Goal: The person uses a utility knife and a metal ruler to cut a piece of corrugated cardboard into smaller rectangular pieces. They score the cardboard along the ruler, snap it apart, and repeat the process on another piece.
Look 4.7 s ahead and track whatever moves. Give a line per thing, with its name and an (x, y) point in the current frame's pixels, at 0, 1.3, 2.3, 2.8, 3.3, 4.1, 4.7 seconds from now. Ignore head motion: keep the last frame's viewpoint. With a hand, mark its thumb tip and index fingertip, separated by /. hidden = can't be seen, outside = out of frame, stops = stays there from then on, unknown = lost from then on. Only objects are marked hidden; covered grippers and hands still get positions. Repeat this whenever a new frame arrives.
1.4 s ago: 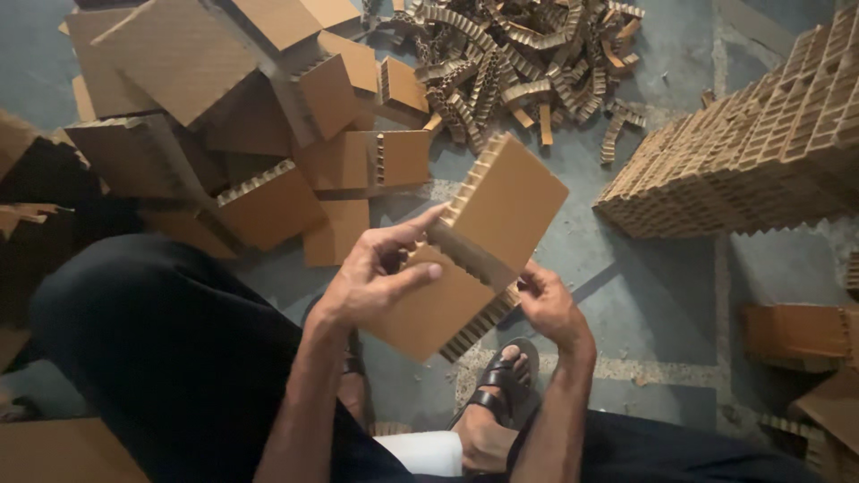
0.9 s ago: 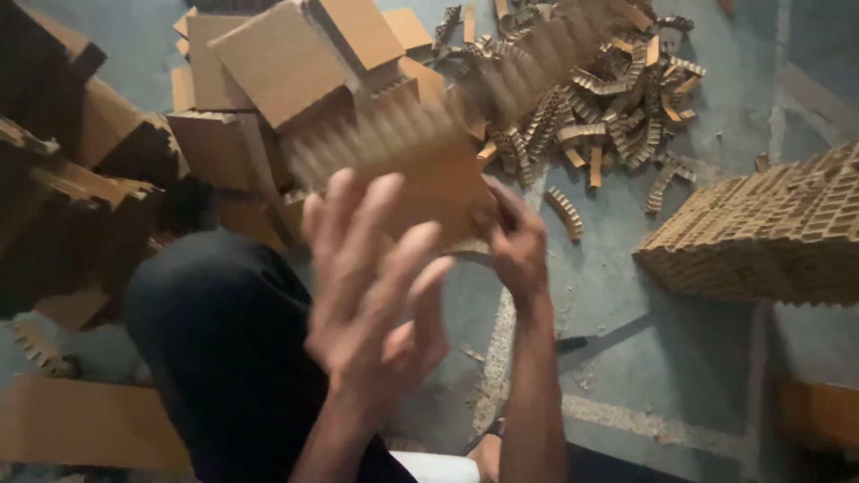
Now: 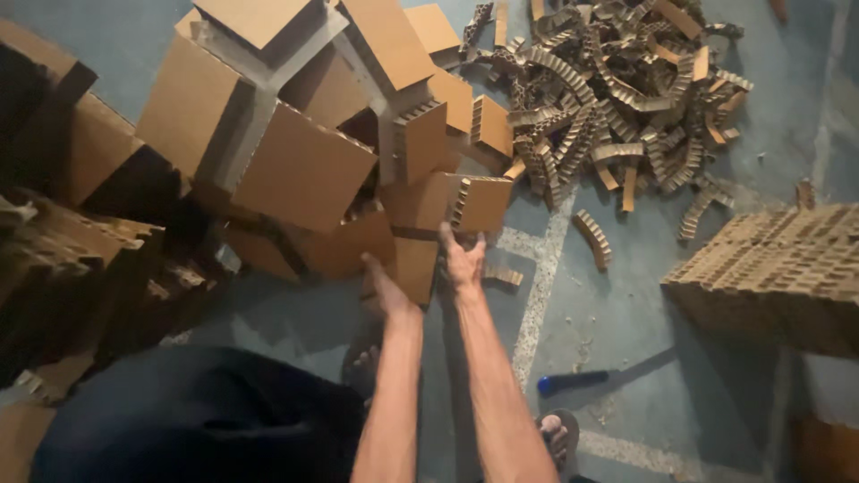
stack of L-shaped cardboard pieces: (60, 127) (60, 127) (60, 127) (8, 159) (55, 158) (612, 321) (513, 364)
scored three-panel cardboard piece: (443, 212) (424, 152) stops
scored three-panel cardboard piece: (322, 252) (286, 198) stops
left hand: (368, 257)/(382, 247) (387, 201)/(383, 222) outside outside outside (463, 275)/(485, 256) (470, 289)/(477, 282)
right hand: (446, 233)/(475, 231) (533, 256)/(540, 235) (92, 239)/(110, 160) (100, 213)/(99, 219) (153, 242)/(144, 211) (492, 367)/(505, 335) (433, 351)/(444, 343)

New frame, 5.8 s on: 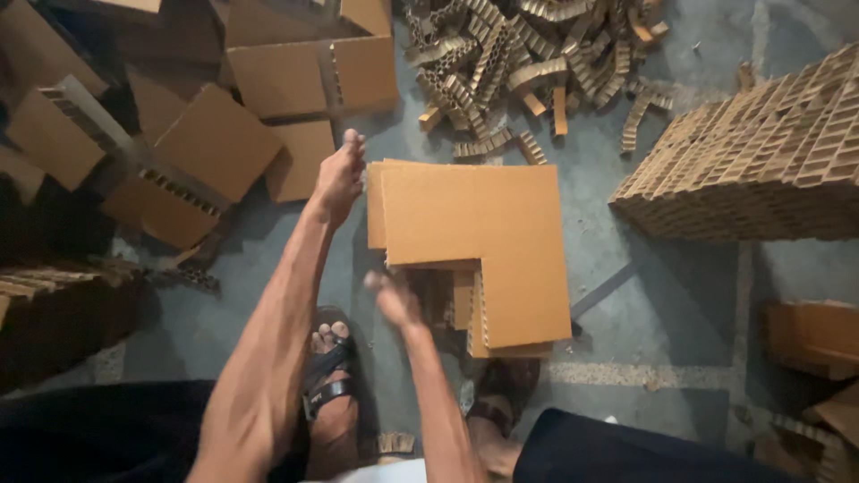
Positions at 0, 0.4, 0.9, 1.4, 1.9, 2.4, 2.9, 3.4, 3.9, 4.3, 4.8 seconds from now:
stack of L-shaped cardboard pieces: (476, 241) (483, 235) (475, 239) (476, 225) (481, 211) (471, 194) (471, 188) (470, 187) (468, 191) (463, 198) (458, 197)
left hand: (354, 131)/(372, 142) (397, 166)/(383, 164) (385, 172)/(410, 176) (380, 245)/(374, 205) (382, 226)/(382, 192) (373, 203)/(376, 182) (383, 199)/(377, 156) (375, 194)/(376, 160) (373, 202)/(376, 161) (376, 188)/(374, 168) (403, 284)/(393, 270)
right hand: (381, 287)/(399, 261) (555, 222)/(589, 217) (533, 270)/(532, 254) (518, 327)/(519, 299) (506, 316)/(512, 292) (498, 286)/(508, 269) (489, 285)/(501, 270) (494, 287)/(504, 274) (511, 297)/(517, 284) (516, 286)/(518, 272) (494, 313)/(565, 245)

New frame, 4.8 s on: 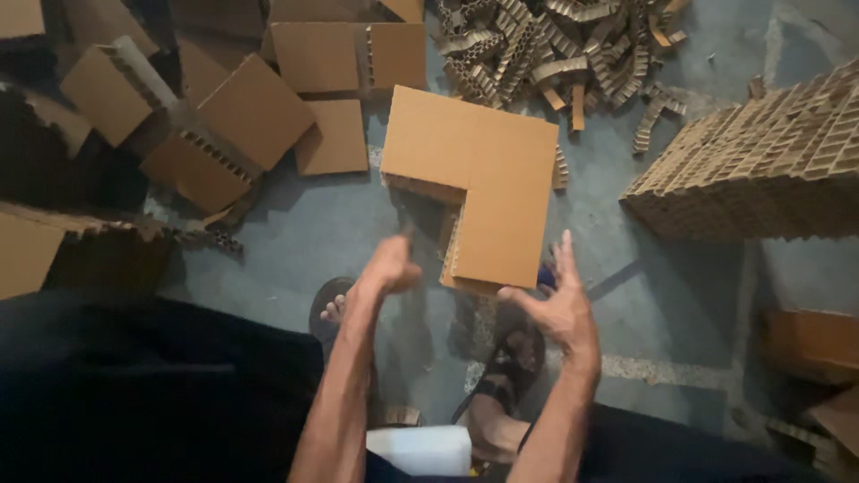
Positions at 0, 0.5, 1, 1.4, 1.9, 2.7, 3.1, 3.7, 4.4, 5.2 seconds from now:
stack of L-shaped cardboard pieces: (474, 181) (476, 164) (475, 163) (476, 159) (474, 158) (473, 163) (477, 166) (478, 163) (480, 168) (479, 170)
left hand: (414, 268)/(404, 254) (450, 265)/(457, 218) (453, 260)/(458, 232) (456, 257)/(455, 232) (449, 265)/(449, 236) (455, 273)/(430, 222) (453, 272)/(446, 215) (464, 274)/(448, 212) (459, 268)/(462, 224) (370, 142)/(358, 133)
right hand: (502, 292)/(574, 231) (507, 281)/(556, 221) (506, 270)/(552, 222) (512, 266)/(553, 219) (493, 275)/(511, 252) (487, 281)/(521, 252) (493, 266)/(528, 245) (498, 272)/(544, 237) (513, 272)/(539, 251) (561, 168)/(562, 161)

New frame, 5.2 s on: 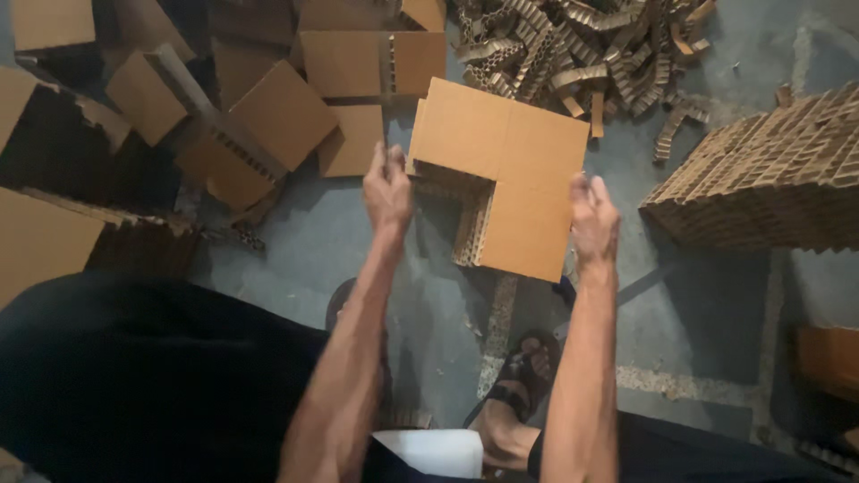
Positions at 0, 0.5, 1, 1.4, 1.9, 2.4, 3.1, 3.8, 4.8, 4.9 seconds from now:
stack of L-shaped cardboard pieces: (499, 174) (493, 169) (492, 172) (495, 178) (490, 184) (487, 206) stops
utility knife with blue cap: (566, 288) (566, 288) (566, 288) (566, 288) (566, 288) (566, 288) (566, 288) (584, 295) (608, 319) (608, 317)
metal ruler: (634, 288) (634, 288) (634, 288) (634, 288) (634, 288) (634, 288) (634, 288) (634, 288) (603, 295) (605, 294)
left hand: (394, 144)/(382, 135) (427, 128)/(424, 131) (428, 134)/(405, 130) (388, 135)/(419, 152) (395, 154)/(408, 191) (368, 163)/(393, 193) (466, 217)/(468, 117) stops
right hand: (581, 174)/(582, 168) (534, 169)/(542, 160) (534, 170)/(539, 168) (538, 175)/(520, 178) (540, 185)/(520, 182) (558, 212)/(537, 211) (589, 306)/(610, 316) (570, 294)/(585, 289) (597, 294)/(606, 307) (597, 294)/(606, 308)

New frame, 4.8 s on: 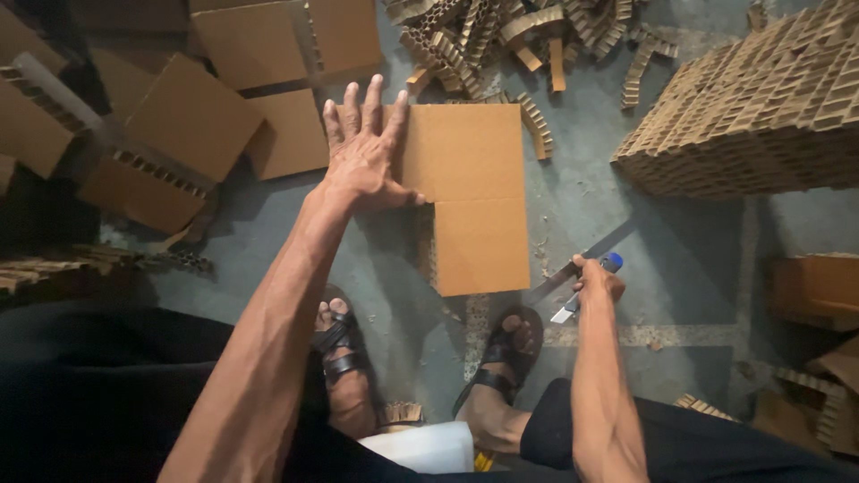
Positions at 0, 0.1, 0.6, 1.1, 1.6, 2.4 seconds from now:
utility knife with blue cap: (588, 286) (588, 284) (589, 286) (584, 278) (616, 276) (520, 177)
metal ruler: (580, 263) (582, 261) (578, 262) (581, 259) (580, 264) (465, 198)
right hand: (576, 257)/(587, 269) (576, 257)/(587, 270) (574, 260)/(584, 274) (583, 257)/(583, 269) (593, 261)/(599, 277) (553, 158)/(525, 150)

